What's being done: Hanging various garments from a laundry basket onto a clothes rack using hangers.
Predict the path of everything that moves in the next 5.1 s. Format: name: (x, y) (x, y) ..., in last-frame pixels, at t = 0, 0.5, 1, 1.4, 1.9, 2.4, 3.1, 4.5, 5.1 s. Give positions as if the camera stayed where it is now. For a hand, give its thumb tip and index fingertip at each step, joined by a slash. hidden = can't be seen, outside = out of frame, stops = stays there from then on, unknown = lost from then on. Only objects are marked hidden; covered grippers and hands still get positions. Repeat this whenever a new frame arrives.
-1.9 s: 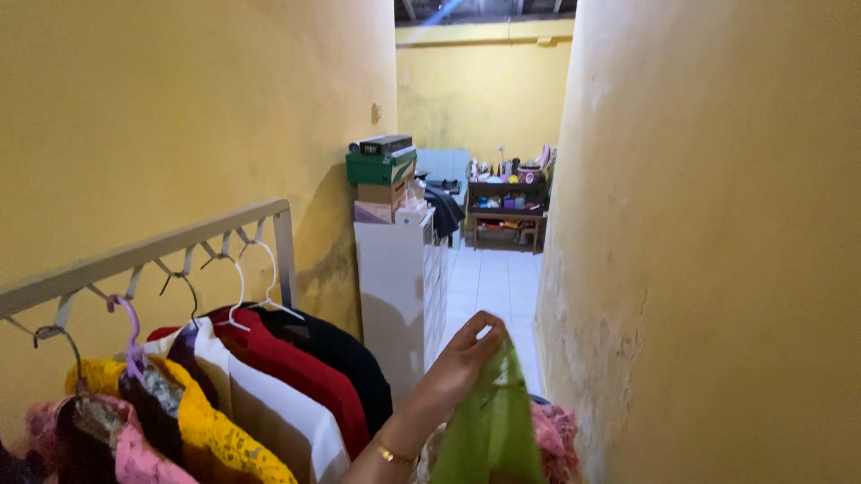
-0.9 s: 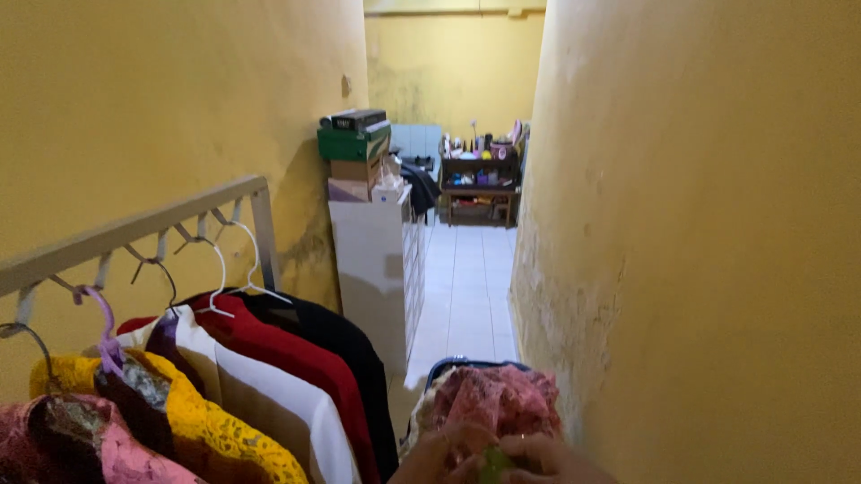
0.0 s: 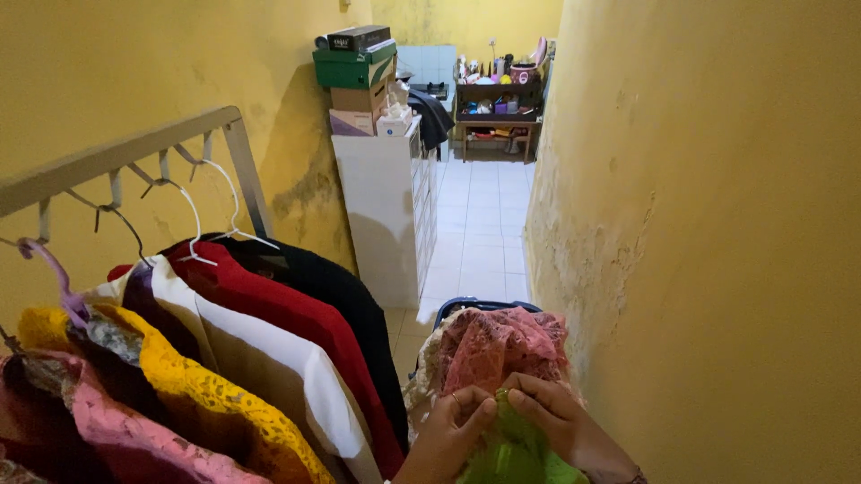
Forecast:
lime green sparkly blouse: (514, 446) (503, 455) (455, 466) outside outside outside outside outside outside
left hand: (494, 401)/(497, 413) (467, 396)/(474, 393) (418, 408)/(412, 395) (402, 438)/(377, 413) (341, 472)/(316, 434) outside outside outside outside
right hand: (510, 392)/(508, 404) (511, 397)/(513, 411) (456, 417)/(455, 419) (414, 424)/(426, 413) (371, 472)/(375, 451) outside/(336, 482) outside outside outside

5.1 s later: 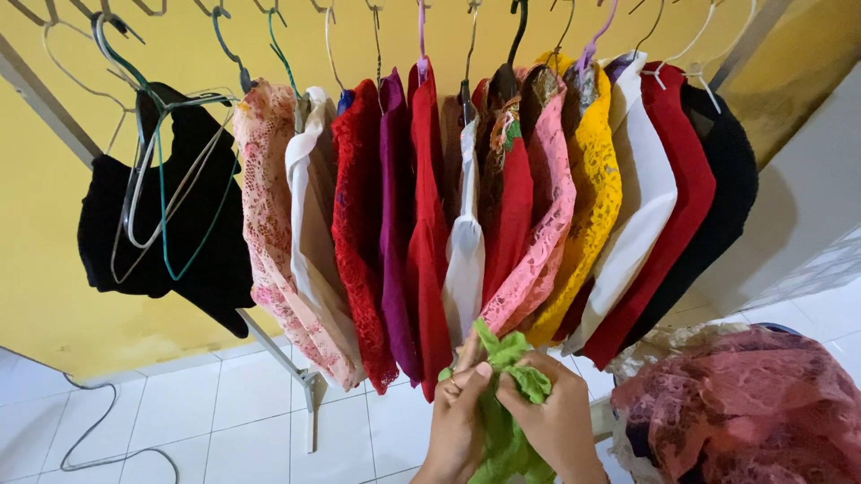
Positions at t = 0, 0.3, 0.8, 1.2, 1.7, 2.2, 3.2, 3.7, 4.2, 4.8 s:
lime green sparkly blouse: (506, 410) (492, 396) (500, 419) (513, 420) (502, 411) (509, 418) (446, 330) (285, 266) (213, 416) (491, 371)
left hand: (482, 366)/(497, 347) (457, 338)/(479, 355) (480, 358)/(500, 356) (500, 377)/(500, 376) (469, 350)/(479, 353) (499, 367)/(481, 347) (459, 197)/(521, 259) unknown
right hand: (504, 378)/(513, 372) (506, 393)/(531, 397) (515, 371)/(508, 357) (516, 363)/(515, 367) (507, 376)/(515, 373) (506, 369)/(517, 368) (468, 389)/(478, 367) (379, 438)/(370, 387) (471, 345)/(462, 328) (484, 311)/(461, 297)

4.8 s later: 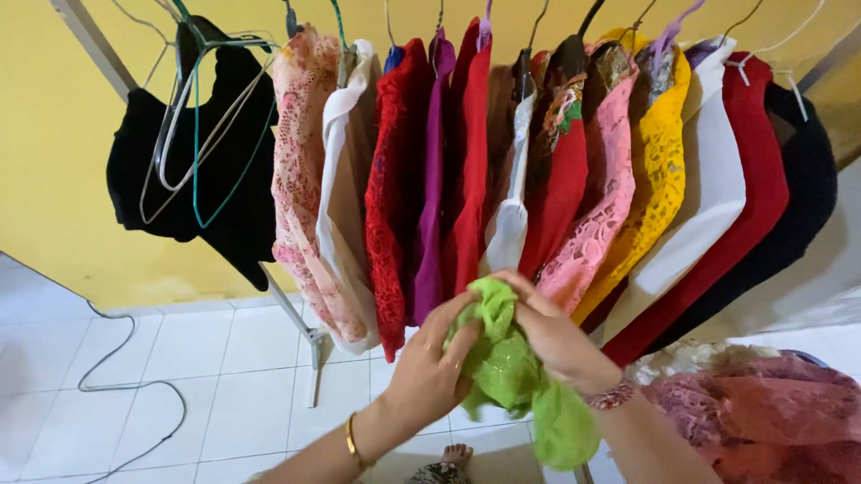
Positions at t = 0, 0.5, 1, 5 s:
lime green sparkly blouse: (511, 360) (441, 391) (415, 330) (377, 276)
purple top on wire hanger: (430, 188) (430, 188) (430, 188) (475, 367)
left hand: (469, 371)/(478, 321) (470, 312)/(485, 270) (387, 254)/(426, 230) (425, 177)/(394, 162)
right hand: (509, 299)/(486, 282) (500, 334)/(534, 314) (486, 285)/(490, 269) (741, 335)/(738, 328)

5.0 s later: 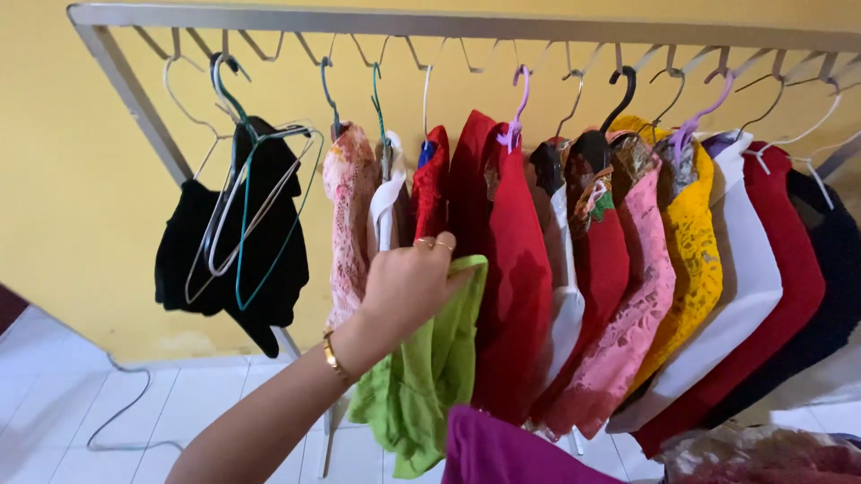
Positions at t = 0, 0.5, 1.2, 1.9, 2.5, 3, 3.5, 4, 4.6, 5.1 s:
lime green sparkly blouse: (424, 370) (496, 369) (513, 411) (482, 445) (377, 433) (394, 415) (463, 389) (449, 453) (483, 319) (505, 232)
purple top on wire hanger: (511, 454) outside outside (576, 479) (529, 455) (522, 421) (407, 401) (530, 464) (486, 310) (459, 212)
left hand: (473, 269)/(442, 253) (559, 435)/(563, 414) (328, 336)/(334, 333) (587, 430)/(565, 401) (453, 376)/(435, 358) (372, 339)/(356, 325) (275, 340)/(276, 343) (449, 388)/(443, 386) (433, 240)/(438, 232) (441, 213)/(428, 199)
right hand: (804, 431)/(798, 423) (637, 436)/(628, 420) (712, 459)/(701, 443) (592, 417)/(585, 403) (604, 364)/(602, 354) (580, 372)/(585, 358) (642, 376)/(675, 345) (595, 456)/(577, 415) unknown

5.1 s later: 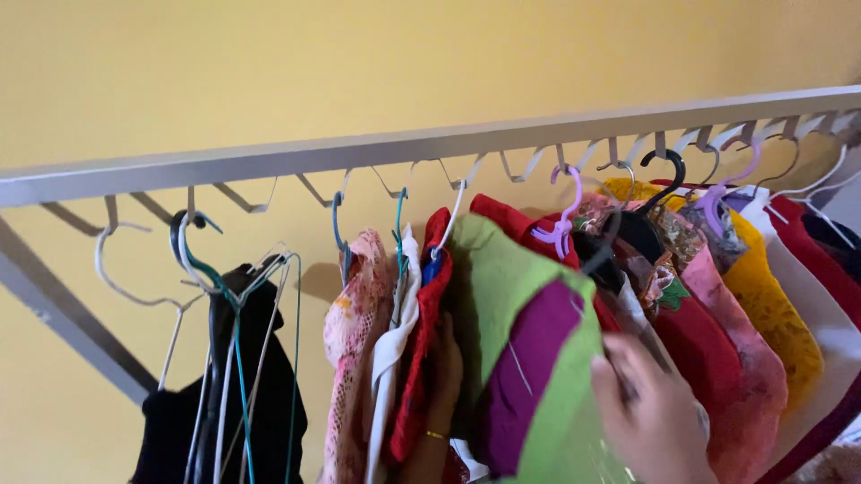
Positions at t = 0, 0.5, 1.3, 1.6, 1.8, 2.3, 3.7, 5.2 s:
lime green sparkly blouse: (552, 350) (543, 390) (581, 425) (583, 416) (580, 412) (578, 421) (592, 422) (579, 412)
purple top on wire hanger: (525, 363) (505, 332) (530, 340) stops
left hand: (447, 325)/(426, 310) (477, 342)/(443, 309) (468, 386)/(469, 378) (460, 391)/(459, 382) (459, 401)/(461, 396) (481, 422)/(485, 418) (488, 451)/(478, 433) (482, 469)/(479, 459)
right hand: (596, 366)/(599, 352) (555, 321)/(561, 304) (513, 462)/(498, 445) (520, 445)/(520, 441) (525, 435)/(519, 426) (509, 434)/(506, 425) (517, 452)/(517, 440) (503, 469)/(504, 448)

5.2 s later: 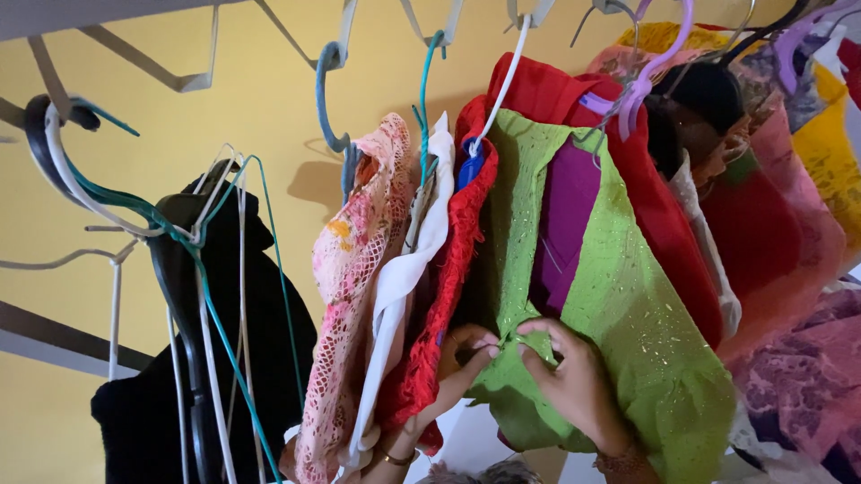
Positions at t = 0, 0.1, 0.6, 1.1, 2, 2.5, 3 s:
lime green sparkly blouse: (599, 296) (599, 297) (599, 299) (612, 303) (635, 329) (642, 332) (636, 327)
left hand: (496, 352)/(492, 343) (496, 352)/(492, 343) (502, 355)/(494, 339) (518, 402)/(508, 378) (541, 452)/(526, 430) (543, 460)/(531, 440) outside
right hand: (520, 352)/(521, 333) (520, 352)/(521, 333) (526, 355)/(524, 340) (531, 402)/(524, 353) (566, 448)/(557, 418) (577, 463)/(564, 425) outside/(640, 482)

